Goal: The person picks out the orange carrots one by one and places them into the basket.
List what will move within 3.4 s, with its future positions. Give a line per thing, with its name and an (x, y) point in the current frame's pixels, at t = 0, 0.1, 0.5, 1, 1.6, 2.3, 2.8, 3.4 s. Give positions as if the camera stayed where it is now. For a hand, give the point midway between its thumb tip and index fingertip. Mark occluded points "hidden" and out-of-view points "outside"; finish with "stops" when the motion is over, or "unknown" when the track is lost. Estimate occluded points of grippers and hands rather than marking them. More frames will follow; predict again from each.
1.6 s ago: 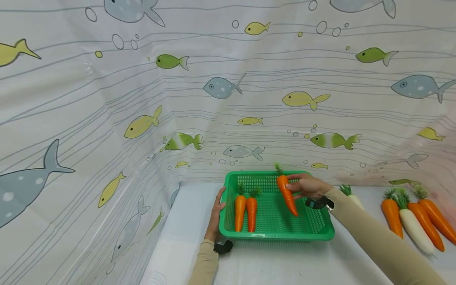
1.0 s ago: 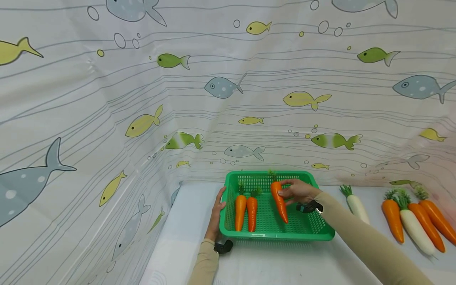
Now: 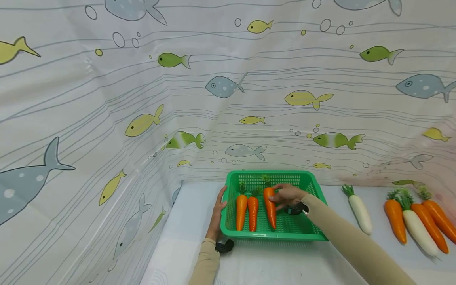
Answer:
right hand: (266, 196) (265, 196) (263, 200) (261, 202) (260, 206) (262, 205) stops

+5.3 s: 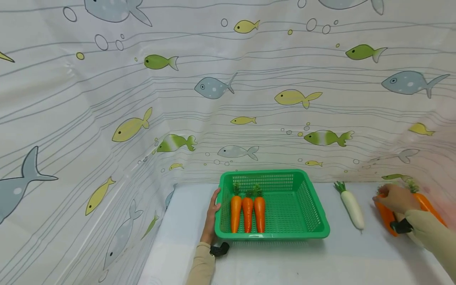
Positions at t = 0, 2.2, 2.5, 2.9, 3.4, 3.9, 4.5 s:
orange carrot with green top: (387, 216) (377, 214) (367, 211) (360, 207) (347, 199) (333, 195) (317, 194)
right hand: (376, 196) (368, 200) (360, 196) (353, 190) (343, 183) (326, 179) (311, 178)

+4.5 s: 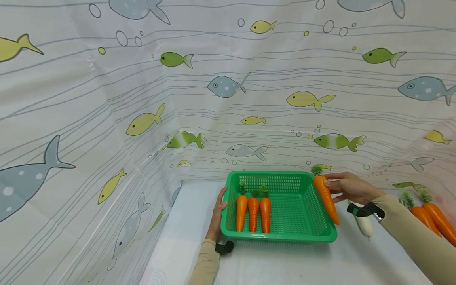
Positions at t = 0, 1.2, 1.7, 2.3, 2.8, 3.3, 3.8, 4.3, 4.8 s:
orange carrot with green top: (326, 198) (304, 201) (296, 201) (288, 207) (282, 210) (278, 213) stops
right hand: (319, 181) (298, 185) (290, 186) (284, 192) (278, 197) (274, 199) (271, 203) stops

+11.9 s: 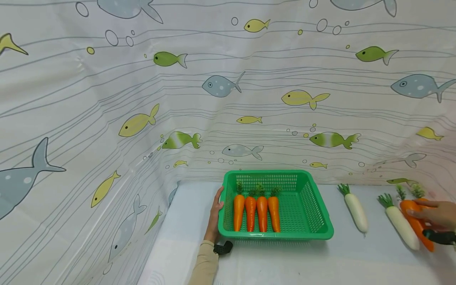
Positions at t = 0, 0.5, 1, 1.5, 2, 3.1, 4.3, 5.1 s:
orange carrot with green top: hidden hidden hidden (368, 207) (353, 204) (328, 199) (307, 194) (292, 193)

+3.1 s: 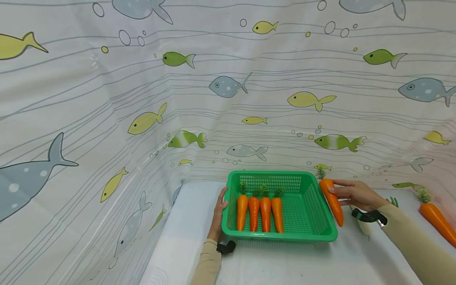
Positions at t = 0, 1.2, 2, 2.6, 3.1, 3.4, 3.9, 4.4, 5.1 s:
orange carrot with green top: (332, 201) (311, 195) (296, 195) (291, 200) (291, 207) (291, 210) (291, 213) stops
right hand: (328, 186) (307, 180) (293, 180) (288, 187) (287, 194) (288, 197) (286, 203) stops

